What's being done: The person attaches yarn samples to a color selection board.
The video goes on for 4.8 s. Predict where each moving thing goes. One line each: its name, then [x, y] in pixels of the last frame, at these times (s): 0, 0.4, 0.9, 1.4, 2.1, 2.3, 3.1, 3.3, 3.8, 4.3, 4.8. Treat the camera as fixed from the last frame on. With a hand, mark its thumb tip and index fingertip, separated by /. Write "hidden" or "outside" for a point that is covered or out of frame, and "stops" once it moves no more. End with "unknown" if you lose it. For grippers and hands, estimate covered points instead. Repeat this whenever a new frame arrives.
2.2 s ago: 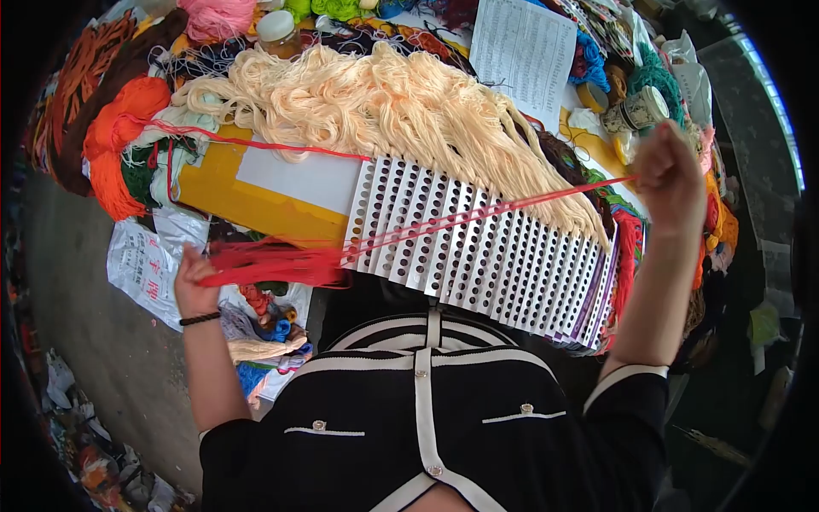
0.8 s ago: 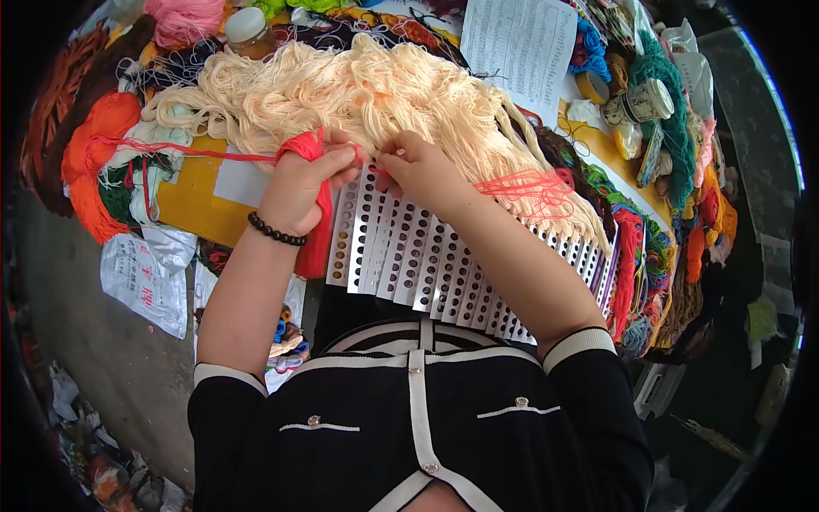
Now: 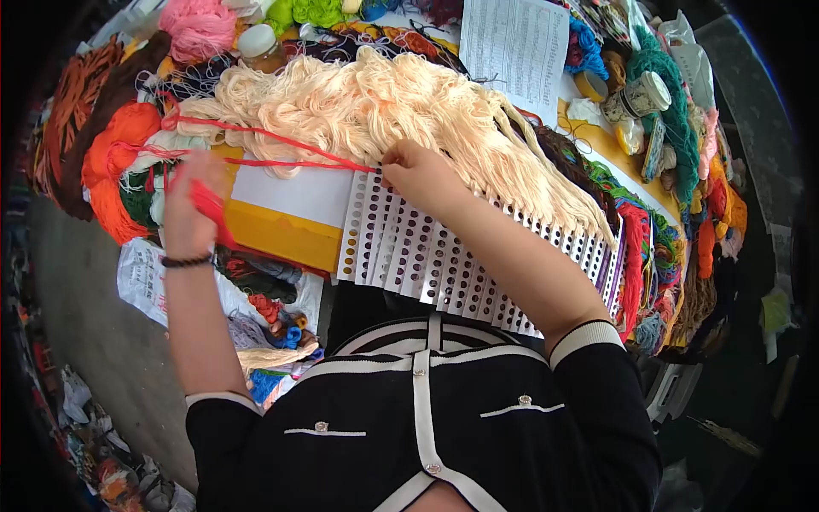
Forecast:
red yarn bundle: [211, 209] [290, 243] [293, 278] [243, 283] [335, 163] [339, 160] [345, 163] [286, 163] [261, 216] [302, 255] [262, 286]
red yarn strand: hidden hidden [364, 212] [583, 195] [528, 182] [528, 181] [519, 182] [413, 180] [263, 163] [263, 163] hidden
left hand: [193, 162]/[206, 149] [330, 246]/[337, 199] [272, 242]/[296, 229] [177, 270]/[184, 263] [384, 165]/[383, 160] [387, 168]/[385, 160] [392, 173]/[397, 153] [318, 150]/[323, 135] [276, 203]/[291, 182] [341, 269]/[350, 216] [197, 277]/[196, 251]
right hand: [384, 176]/[385, 173] [324, 244]/[319, 248] [396, 214]/[377, 211] [736, 165]/[731, 157] [405, 168]/[406, 185] [407, 165]/[406, 183] [412, 159]/[402, 156] [405, 168]/[400, 166] [373, 201]/[370, 193] [335, 258]/[329, 265] [668, 152]/[662, 160]

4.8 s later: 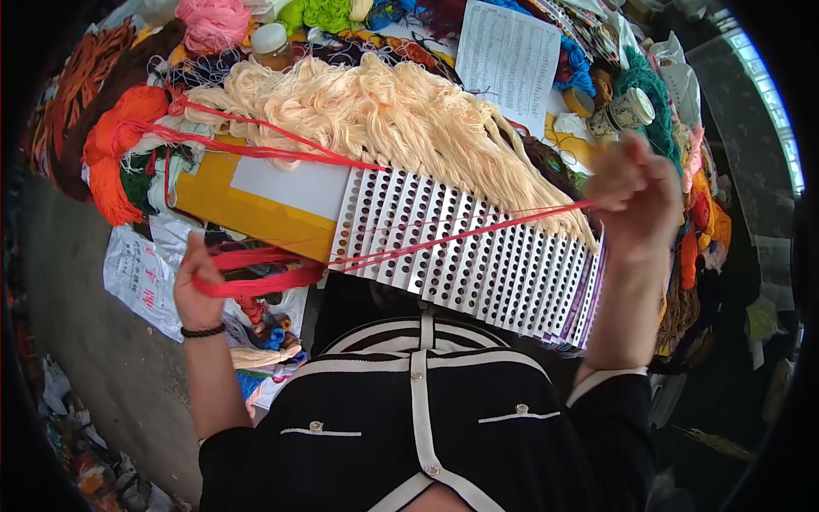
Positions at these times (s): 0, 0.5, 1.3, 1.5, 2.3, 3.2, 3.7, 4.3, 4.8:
red yarn bundle: [253, 275] [300, 209] [351, 154] [343, 152] [237, 197] [315, 238] [296, 254] [338, 196] [367, 155]
red yarn strand: [473, 232] [558, 208] [530, 205] [529, 203] [296, 137] hidden hidden hidden hidden
red yarn strand: hidden hidden hidden hidden hidden hidden [442, 220] [555, 220] [550, 221]
left hand: [190, 261]/[191, 236] [329, 190]/[346, 184] [394, 174]/[396, 163] [389, 159]/[390, 148] [236, 168]/[250, 158] [350, 255]/[359, 208] [252, 255]/[264, 221] [357, 180]/[373, 175] [408, 178]/[405, 164]
right hand: [642, 149]/[636, 155] [458, 172]/[460, 173] [417, 168]/[415, 176] [421, 164]/[416, 166] [404, 181]/[402, 175] [348, 245]/[341, 249] [535, 181]/[524, 184] [447, 186]/[447, 185] [426, 177]/[426, 190]

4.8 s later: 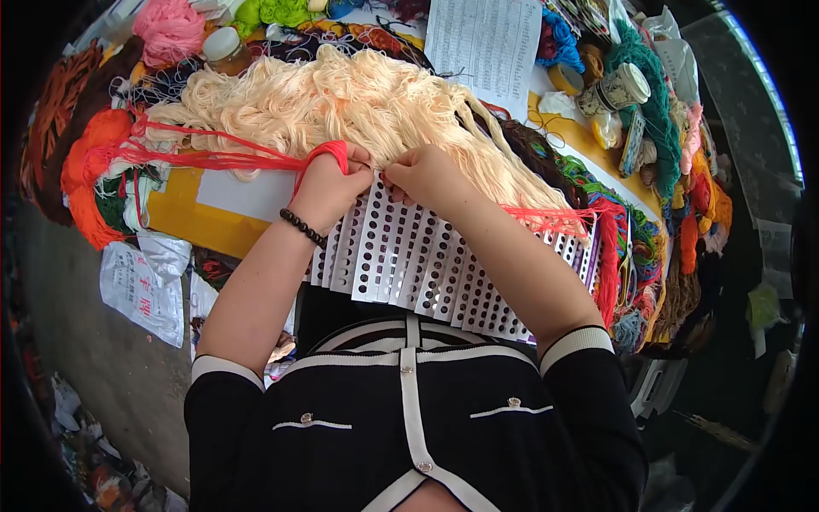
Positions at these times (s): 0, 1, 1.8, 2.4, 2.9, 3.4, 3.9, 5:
red yarn bundle: [325, 156] [327, 154] [189, 210] [292, 267] [279, 282] [250, 279] [279, 228] [345, 154]
red yarn strand: [531, 215] [521, 213] [278, 148] hidden hidden hidden hidden hidden
red yarn strand: hidden hidden hidden hidden hidden [459, 288] [571, 235] [542, 226]
left hand: [370, 178]/[368, 162] [375, 165]/[375, 150] [163, 128]/[176, 111] [333, 288]/[338, 227] [301, 281]/[320, 241] [161, 261]/[168, 246] [294, 194]/[313, 186] [393, 164]/[391, 156]
right hand: [390, 175]/[392, 189] [402, 168]/[394, 165] [393, 173]/[389, 175] [319, 275]/[312, 277] [330, 292]/[315, 292] [642, 210]/[633, 212] [465, 188]/[465, 186] [416, 175]/[411, 175]

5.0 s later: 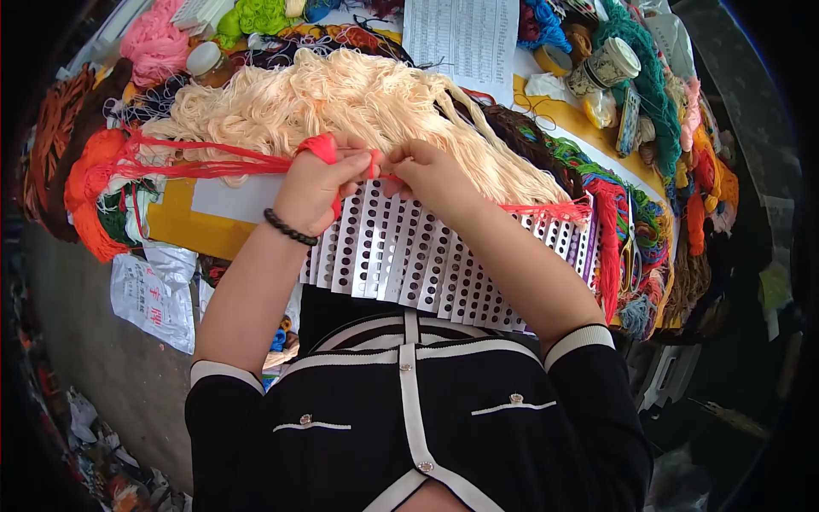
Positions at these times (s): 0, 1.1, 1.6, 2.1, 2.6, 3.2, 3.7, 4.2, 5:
red yarn bundle: [320, 152] [226, 231] [280, 262] [270, 265] [255, 276] [272, 217] [336, 158] [332, 152] [212, 213]
red yarn strand: [525, 209] [246, 161] hidden hidden hidden hidden hidden hidden hidden
red yarn strand: hidden hidden hidden hidden [369, 271] [559, 215] [540, 209] [528, 212] [284, 152]
left hand: [367, 157]/[366, 150] [225, 209]/[240, 188] [318, 278]/[323, 223] [299, 266]/[316, 232] [186, 258]/[189, 247] [284, 190]/[302, 185] [385, 175]/[382, 169] [379, 160]/[378, 151] [199, 166]/[207, 144]
right hand: [395, 167]/[390, 167] [358, 202]/[357, 195] [304, 272]/[299, 275] [310, 268]/[297, 267] [500, 197]/[493, 200] [449, 184]/[449, 182] [401, 168]/[404, 187] [409, 173]/[407, 175] [394, 185]/[390, 181]

